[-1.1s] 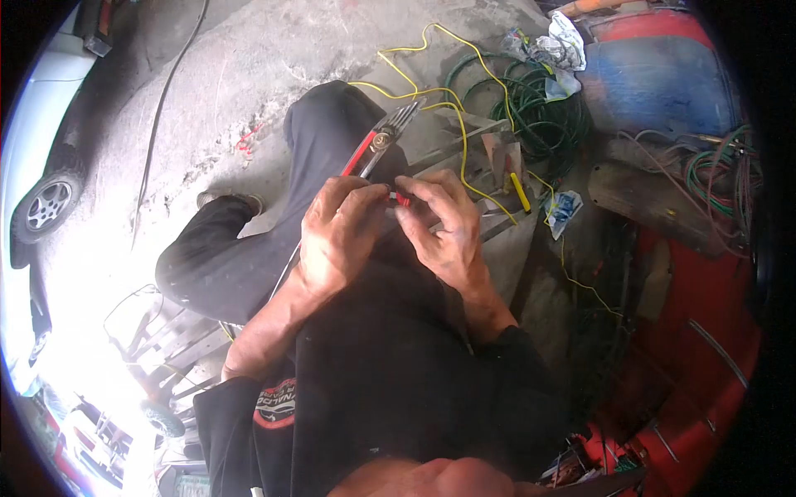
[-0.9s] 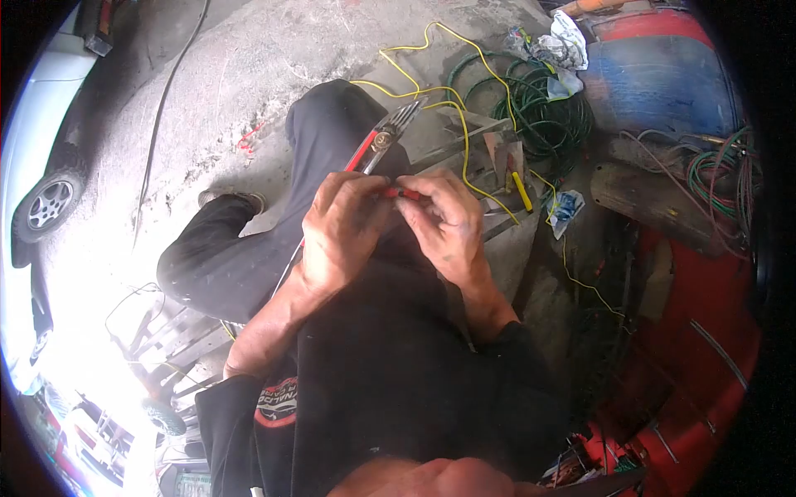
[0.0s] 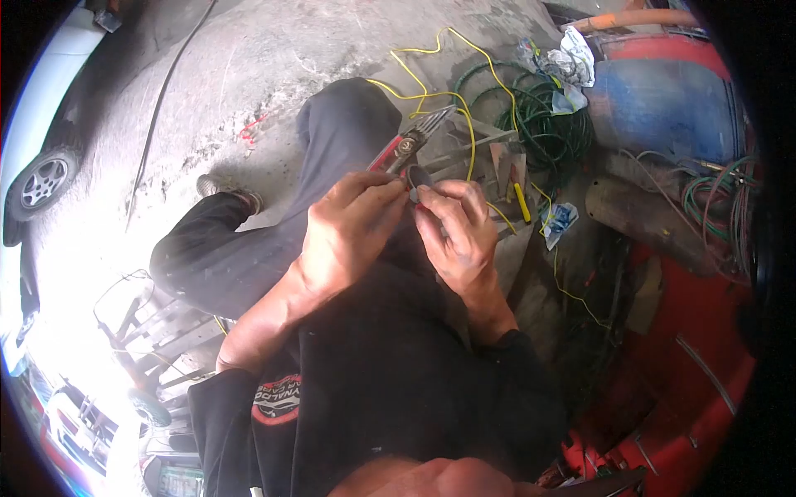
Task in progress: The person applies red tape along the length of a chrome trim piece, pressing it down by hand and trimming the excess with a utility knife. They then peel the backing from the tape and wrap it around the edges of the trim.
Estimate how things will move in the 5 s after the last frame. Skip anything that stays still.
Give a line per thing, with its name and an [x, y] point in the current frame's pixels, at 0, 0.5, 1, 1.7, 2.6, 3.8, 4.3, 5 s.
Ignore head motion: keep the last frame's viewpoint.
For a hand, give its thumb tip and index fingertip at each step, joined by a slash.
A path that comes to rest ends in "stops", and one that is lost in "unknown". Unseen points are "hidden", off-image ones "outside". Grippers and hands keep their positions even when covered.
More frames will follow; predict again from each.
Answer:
small roll of red tape: [418, 185] [415, 195] [418, 195] [417, 219] [406, 217] [451, 217] [465, 186] [435, 215]
strip of red tape: hidden hidden hidden hidden hidden [396, 195] [412, 196] [374, 193]
left hand: [399, 203]/[401, 185] [393, 205]/[393, 190] [398, 208]/[397, 191] [388, 216]/[388, 200] [382, 218]/[379, 206] [350, 183]/[365, 186] [361, 208]/[375, 201] [326, 199]/[339, 184]
right hand: [418, 210]/[422, 187] [415, 215]/[418, 192] [418, 212]/[421, 193] [416, 228]/[417, 209] [406, 234]/[409, 217] [462, 233]/[473, 214] [481, 192]/[475, 167] [454, 213]/[456, 187]

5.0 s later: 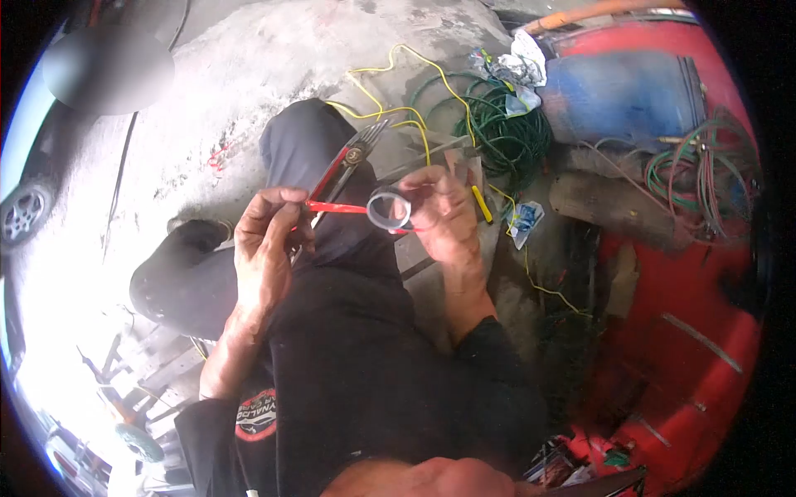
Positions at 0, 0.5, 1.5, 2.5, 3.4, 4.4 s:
chrome trim piece with red tape: [323, 193] [323, 193] [323, 193] [317, 220] [331, 203] [328, 213]
small roll of red tape: [389, 210] [518, 163] hidden hidden hidden hidden
strip of red tape: [337, 207] [193, 199] [257, 153] stops
left hand: [289, 204]/[300, 190] [201, 223]/[212, 219] [203, 232]/[212, 244] [193, 265]/[190, 257] [260, 299]/[250, 275] [264, 306]/[257, 277]
right hand: [407, 206]/[406, 182] [525, 166]/[524, 161] [353, 193]/[364, 159] [425, 120]/[408, 101] [461, 92]/[445, 89] [464, 93]/[448, 85]

